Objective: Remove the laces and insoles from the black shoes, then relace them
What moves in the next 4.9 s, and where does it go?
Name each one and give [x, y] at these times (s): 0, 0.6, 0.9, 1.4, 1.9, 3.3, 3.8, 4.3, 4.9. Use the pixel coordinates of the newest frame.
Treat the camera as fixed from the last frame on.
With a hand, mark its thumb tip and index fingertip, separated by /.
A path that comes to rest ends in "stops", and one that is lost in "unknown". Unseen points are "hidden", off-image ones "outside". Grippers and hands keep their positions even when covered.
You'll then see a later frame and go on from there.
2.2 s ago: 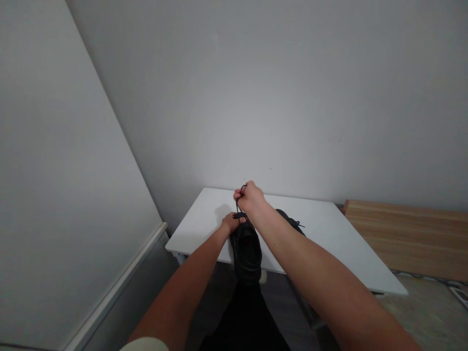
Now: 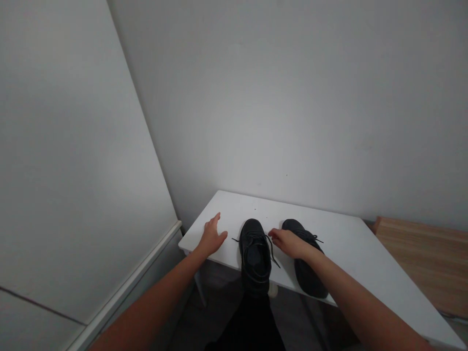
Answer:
black shoe: [255, 256] [255, 256] [255, 256] [255, 256] [255, 256] [254, 253] [274, 250] [283, 251] [308, 251]
black shoe: [306, 258] [306, 258] [306, 258] [306, 258] [306, 258] [306, 258] [307, 249] [314, 250] [340, 242]
black shoelace: [261, 237] [258, 237] [260, 238] [260, 234] [258, 237] [258, 237] [270, 234] [280, 235] [302, 235]
left hand: [228, 233]/[225, 217] [239, 237]/[244, 239] [239, 233]/[244, 229] [260, 236]/[258, 239] [259, 239]/[256, 241] [246, 245]/[242, 240] [267, 252]/[261, 237] [273, 250]/[269, 239] [262, 260]/[264, 252]
right hand: [274, 240]/[268, 239] [275, 233]/[272, 239] [269, 245]/[273, 250] [261, 231]/[258, 235] [261, 235]/[259, 235] [260, 276]/[261, 256] [308, 285]/[300, 260] [309, 288]/[293, 257] [332, 281]/[334, 276]

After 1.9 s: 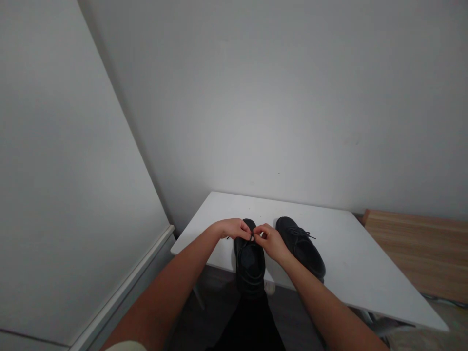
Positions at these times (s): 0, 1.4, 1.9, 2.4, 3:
black shoe: [249, 257] [247, 255] [267, 250] [276, 251] [301, 249]
black shoe: [301, 249] [301, 249] [299, 248] [307, 248] [331, 238]
black shoelace: [252, 238] [251, 238] [264, 234] [274, 234] [295, 233]
left hand: [252, 240]/[249, 242] [240, 247]/[236, 242] [262, 252]/[255, 237] [267, 250]/[263, 239] [256, 260]/[259, 252]
right hand: [255, 236]/[253, 236] [255, 278]/[255, 258] [302, 283]/[293, 258] [303, 286]/[287, 256] [325, 277]/[327, 272]

